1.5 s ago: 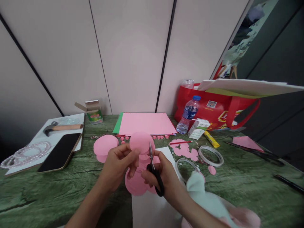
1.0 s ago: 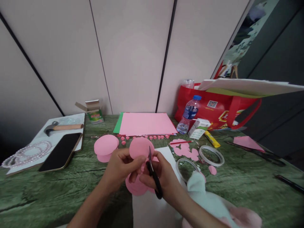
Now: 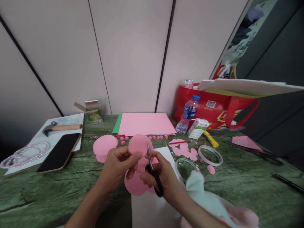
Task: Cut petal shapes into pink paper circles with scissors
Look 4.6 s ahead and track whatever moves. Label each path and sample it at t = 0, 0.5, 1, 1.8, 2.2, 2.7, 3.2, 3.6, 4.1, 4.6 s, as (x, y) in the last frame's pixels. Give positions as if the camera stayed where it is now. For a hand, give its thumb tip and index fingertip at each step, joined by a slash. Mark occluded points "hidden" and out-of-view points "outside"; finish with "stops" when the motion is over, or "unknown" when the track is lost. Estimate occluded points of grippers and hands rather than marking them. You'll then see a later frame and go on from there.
left hand: (141, 154)/(136, 164) (143, 154)/(138, 167) (142, 155)/(137, 168) (141, 153)/(138, 168) (144, 158)/(138, 173) (141, 154)/(137, 168) (137, 149)/(137, 162) (142, 155)/(140, 170) (141, 154)/(140, 169) (139, 152)/(136, 167)

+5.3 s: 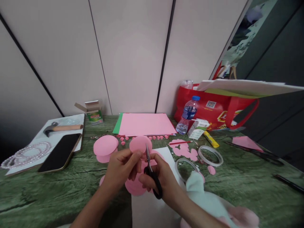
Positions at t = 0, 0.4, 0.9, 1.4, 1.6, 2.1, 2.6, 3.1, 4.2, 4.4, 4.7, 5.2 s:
left hand: (140, 151)/(139, 165) (143, 155)/(141, 170) (140, 152)/(135, 170) (139, 151)/(134, 168) (137, 150)/(133, 167) (141, 154)/(138, 168) (144, 156)/(139, 166) (136, 148)/(134, 160) (143, 155)/(142, 166) (141, 153)/(138, 166) (139, 151)/(139, 161) (138, 151)/(137, 160)
right hand: (137, 178)/(147, 163) (138, 180)/(147, 160) (137, 180)/(148, 163) (137, 179)/(148, 163) (137, 178)/(147, 163) (136, 180)/(146, 165) (138, 178)/(149, 164) (137, 178)/(147, 164) (137, 180)/(146, 166) (137, 180)/(148, 167) (137, 180)/(146, 168) (136, 178)/(145, 169)

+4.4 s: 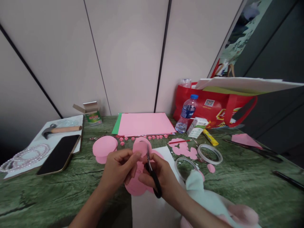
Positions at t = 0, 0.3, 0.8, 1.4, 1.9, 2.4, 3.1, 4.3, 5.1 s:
black-handled scissors: (151, 171) (150, 170) (151, 170) (151, 170) (150, 170) (150, 171) (156, 165) (183, 144) (160, 161)
pink paper circle: (142, 148) (141, 147) (139, 146) (141, 147) (142, 146) (142, 151) (134, 149) (145, 172) (145, 172)
pink paper circle: (105, 146) (105, 146) (105, 146) (105, 146) (105, 146) (105, 146) (105, 146) (103, 145) (104, 136)
left hand: (139, 153)/(137, 167) (137, 151)/(138, 162) (136, 151)/(136, 161) (142, 157)/(139, 167) (136, 150)/(136, 159) (140, 154)/(136, 166) (133, 148)/(130, 160) (116, 151)/(113, 149) (102, 140)/(104, 139)
right hand: (136, 181)/(147, 167) (136, 180)/(145, 168) (135, 179)/(144, 169) (136, 182)/(145, 166) (136, 181)/(143, 168) (135, 184)/(148, 168) (142, 162)/(148, 161) (184, 142)/(184, 135) (150, 163)/(151, 162)

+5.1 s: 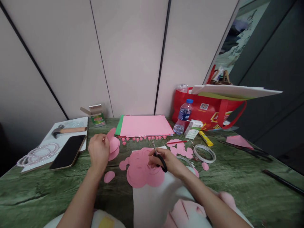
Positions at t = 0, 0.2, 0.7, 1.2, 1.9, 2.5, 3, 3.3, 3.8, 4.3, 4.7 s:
black-handled scissors: (158, 157) (158, 157) (160, 154) (154, 162) (153, 163) (154, 164) stops
pink paper circle: (110, 136) (128, 132) (146, 144) (138, 138) (137, 141) (137, 143) (138, 144) stops
left hand: (108, 139)/(109, 139) (124, 138)/(124, 141) (147, 151)/(147, 157) (142, 147)/(142, 156) (145, 149)/(145, 161) (145, 151)/(143, 162) (147, 153)/(144, 162) (147, 151)/(144, 162) (145, 152)/(142, 164) (146, 153)/(143, 165) (145, 153)/(140, 168)
right hand: (149, 158)/(150, 158) (149, 157)/(150, 155) (149, 155)/(153, 151) (144, 170)/(146, 160) (145, 173)/(147, 161) (146, 171)/(148, 163) stops

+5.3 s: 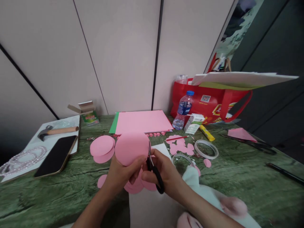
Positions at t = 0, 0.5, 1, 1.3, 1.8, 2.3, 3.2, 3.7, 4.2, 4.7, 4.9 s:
pink paper circle: (133, 149) (132, 146) (133, 142) (132, 143) (134, 145) (134, 143) (136, 144) (137, 140) (136, 140) (135, 146) (136, 145)
left hand: (143, 157)/(139, 170) (142, 156)/(136, 174) (140, 153)/(136, 173) (141, 154)/(137, 170) (143, 156)/(137, 172) (141, 155)/(134, 173) (143, 155)/(138, 172) (141, 155)/(136, 165) (138, 152)/(138, 161) (142, 156)/(134, 170) (142, 156)/(133, 170)
right hand: (139, 180)/(145, 162) (140, 179)/(145, 163) (141, 174)/(147, 166) (140, 177)/(146, 166) (140, 177)/(147, 160) (141, 175)/(147, 162) (141, 175)/(148, 158) (141, 173)/(149, 159) (143, 169)/(148, 163) (140, 178)/(147, 159) (139, 178)/(148, 159)

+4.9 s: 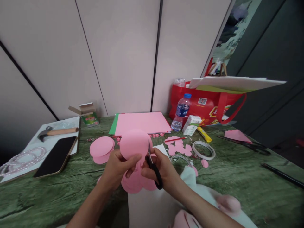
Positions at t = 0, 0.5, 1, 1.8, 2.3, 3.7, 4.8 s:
left hand: (141, 155)/(133, 168) (139, 154)/(132, 168) (137, 151)/(136, 162) (141, 155)/(134, 169) (139, 154)/(133, 168) (140, 155)/(132, 168) (140, 153)/(134, 164)
right hand: (139, 175)/(147, 159) (140, 176)/(148, 160) (142, 169)/(148, 163) (139, 175)/(147, 156) stops

